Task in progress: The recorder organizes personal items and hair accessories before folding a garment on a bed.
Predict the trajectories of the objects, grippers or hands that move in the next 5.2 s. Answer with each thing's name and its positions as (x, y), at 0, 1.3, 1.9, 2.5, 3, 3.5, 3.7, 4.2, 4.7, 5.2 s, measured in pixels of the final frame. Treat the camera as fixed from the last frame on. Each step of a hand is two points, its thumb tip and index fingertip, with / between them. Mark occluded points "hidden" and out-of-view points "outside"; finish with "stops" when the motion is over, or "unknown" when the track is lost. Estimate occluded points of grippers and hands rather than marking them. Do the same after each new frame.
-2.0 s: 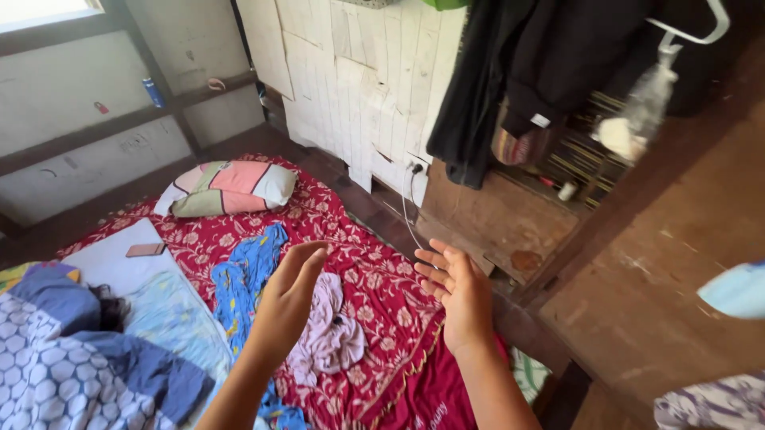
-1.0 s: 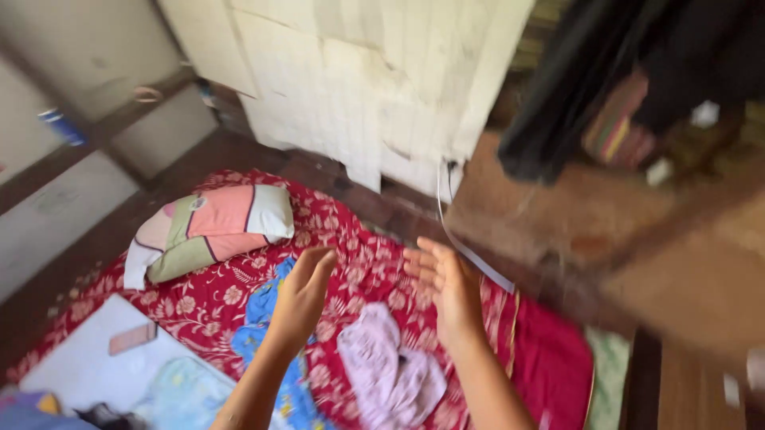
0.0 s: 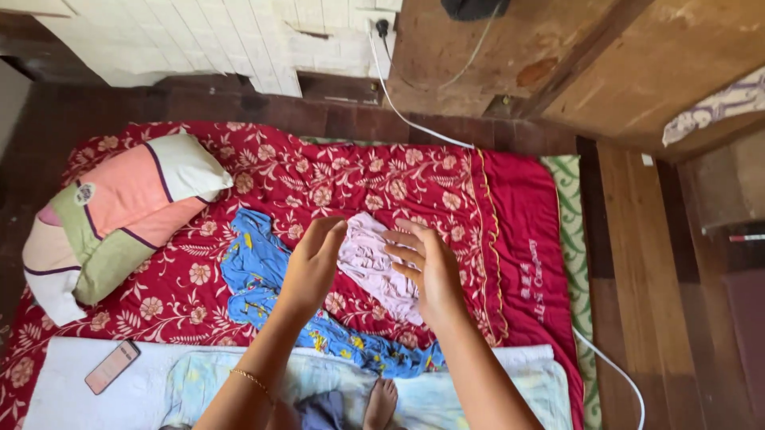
blue cartoon-print cloth: (265, 301) (265, 301) (336, 273) (422, 188) (628, 60) outside outside outside outside outside
left hand: (340, 229)/(344, 221) (340, 287)/(337, 283) (327, 274)/(313, 273) (395, 175)/(410, 185) (419, 28)/(394, 18) outside outside outside outside outside
right hand: (420, 229)/(397, 225) (353, 336)/(390, 309) (345, 272)/(339, 274) (432, 169)/(420, 180) (664, 39)/(622, 41) outside outside outside outside outside

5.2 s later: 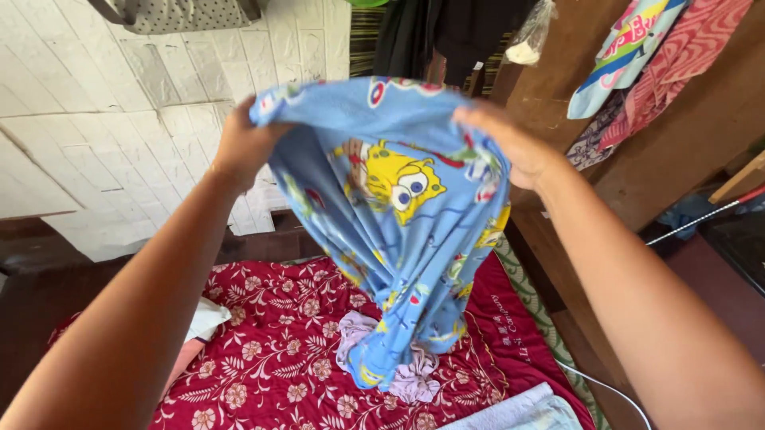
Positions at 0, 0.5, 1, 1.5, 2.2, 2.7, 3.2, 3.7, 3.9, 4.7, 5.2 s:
blue cartoon-print cloth: (394, 215) (379, 192) (319, 213) (362, 268) (324, 257) (357, 266) (313, 268) (335, 298) (327, 306) (336, 284) (349, 318)
left hand: (301, 126)/(285, 106) (330, 98)/(315, 86) (311, 35)/(319, 34) (291, 259)/(286, 240) (127, 239)/(95, 234) (349, 240)/(332, 192) (221, 168)/(213, 169) (335, 234)/(331, 207) (335, 236)/(325, 221) (270, 249)/(273, 250) (337, 230)/(350, 248)
right hand: (458, 126)/(447, 124) (480, 82)/(486, 66) (347, 212)/(343, 207) (403, 119)/(396, 116) (508, 168)/(507, 175) (355, 188)/(357, 191) (438, 250)/(442, 246) (347, 247)/(341, 220) (339, 243)/(342, 232) (379, 204)/(386, 213) (339, 253)/(349, 254)

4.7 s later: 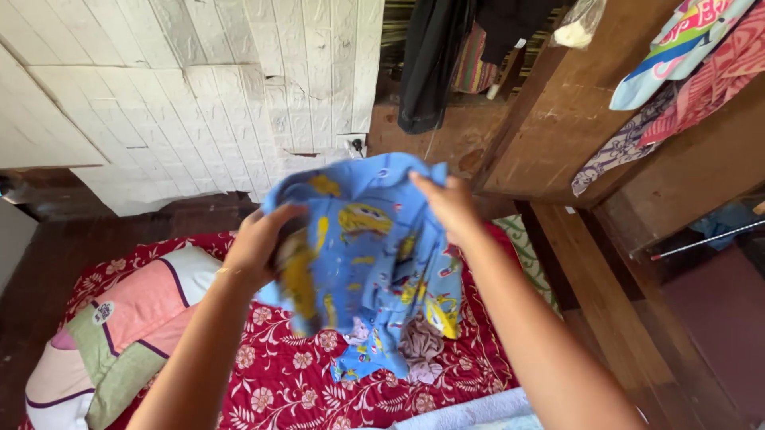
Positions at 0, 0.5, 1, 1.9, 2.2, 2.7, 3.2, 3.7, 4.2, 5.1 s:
blue cartoon-print cloth: (365, 251) (376, 285) (347, 262) (324, 244) (325, 246) (327, 263) (335, 334) (373, 269) (456, 195) (391, 217)
left hand: (302, 210)/(303, 211) (371, 198)/(381, 217) (267, 146)/(280, 155) (230, 113)/(238, 116) (225, 118)/(232, 118) (224, 197)/(231, 157) (347, 274)/(343, 261) (374, 200)/(392, 213) (452, 206)/(455, 189) (300, 206)/(281, 171)
right hand: (414, 175)/(419, 185) (371, 221)/(380, 223) (426, 264)/(434, 256) (413, 264)/(419, 252) (414, 238)/(410, 237) (425, 250)/(414, 260) (355, 300)/(360, 271) (433, 178)/(418, 165) (529, 36)/(526, 13) (632, 110)/(636, 95)

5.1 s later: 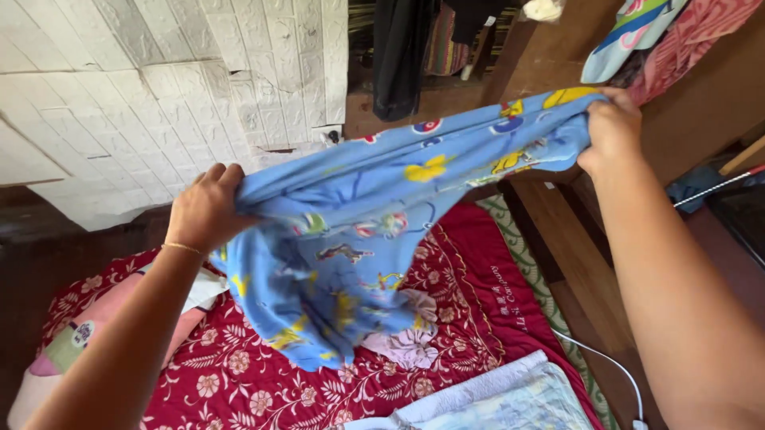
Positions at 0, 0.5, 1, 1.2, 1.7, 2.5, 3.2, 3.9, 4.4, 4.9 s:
blue cartoon-print cloth: (359, 221) (376, 233) (413, 230) (408, 231) (366, 264) (346, 304) (341, 292) (322, 314) (321, 275) (307, 236)
left hand: (264, 218)/(241, 183) (231, 216)/(209, 190) (201, 295)/(191, 292) (107, 289)/(97, 265) (100, 271)/(105, 253) (118, 293)/(135, 295) (236, 251)/(244, 246) (173, 247)/(195, 238) (172, 226)/(184, 215) (106, 190)/(103, 177)
right hand: (586, 98)/(589, 83) (646, 58)/(651, 45) unknown

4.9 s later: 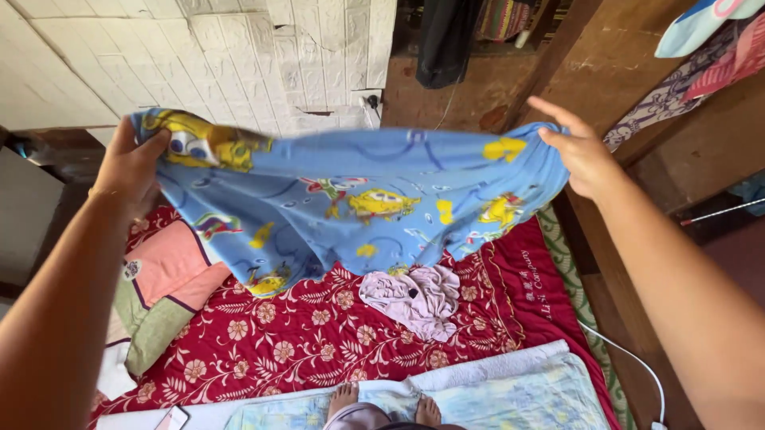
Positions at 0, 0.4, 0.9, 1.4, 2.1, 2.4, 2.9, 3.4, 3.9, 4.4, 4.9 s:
blue cartoon-print cloth: (353, 197) (362, 225) (357, 213) (380, 216) (392, 238) (403, 201) (408, 222) (379, 303) (384, 248) (351, 222) (262, 255)
left hand: (161, 133)/(158, 120) (181, 224)/(195, 189) (131, 185)/(111, 170) (300, 158)/(296, 177) (336, 232)/(327, 199) (298, 177)/(296, 163) (301, 225)/(306, 218) (300, 268)/(308, 258) (289, 233)/(292, 193) (261, 218)/(243, 193) (168, 269)/(143, 266)
right hand: (541, 131)/(536, 100) (565, 198)/(544, 169) (602, 156)/(594, 146) (468, 133)/(462, 145) (446, 170)/(427, 142) (492, 154)/(483, 138) (556, 203)/(526, 188) (478, 237)/(459, 245) (443, 221)/(436, 182) (435, 201)/(445, 174) (341, 192)/(350, 178)

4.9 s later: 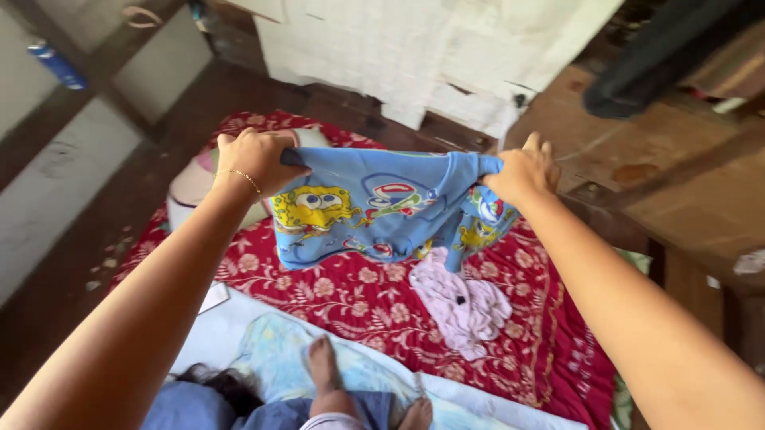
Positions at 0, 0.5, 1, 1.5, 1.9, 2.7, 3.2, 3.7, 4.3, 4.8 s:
blue cartoon-print cloth: (382, 203) (339, 181) (307, 167) (266, 118) (292, 178) (285, 199) (293, 205) (290, 180) (288, 228) (272, 230)
pink and green patchwork pillow: (203, 185) (203, 185) (203, 185) (203, 185) (203, 185) (277, 160) (299, 187) (318, 168) (315, 134) (324, 154)
left hand: (305, 176)/(287, 164) (260, 176)/(247, 165) (234, 174)/(221, 163) (188, 137)/(176, 123) (259, 239)/(244, 230) (242, 233)/(197, 193) (237, 218)/(228, 222) (251, 216)/(232, 196) (245, 263)/(221, 242) (251, 259)/(237, 244)
right hand: (479, 179)/(493, 170) (432, 149)/(432, 134) (378, 119)/(377, 106) (336, 106)/(331, 88) (352, 179)/(365, 177) (340, 193)/(363, 218) (364, 199)/(360, 200) (369, 165)/(382, 180) (341, 222)/(349, 226) (351, 225)/(353, 233)

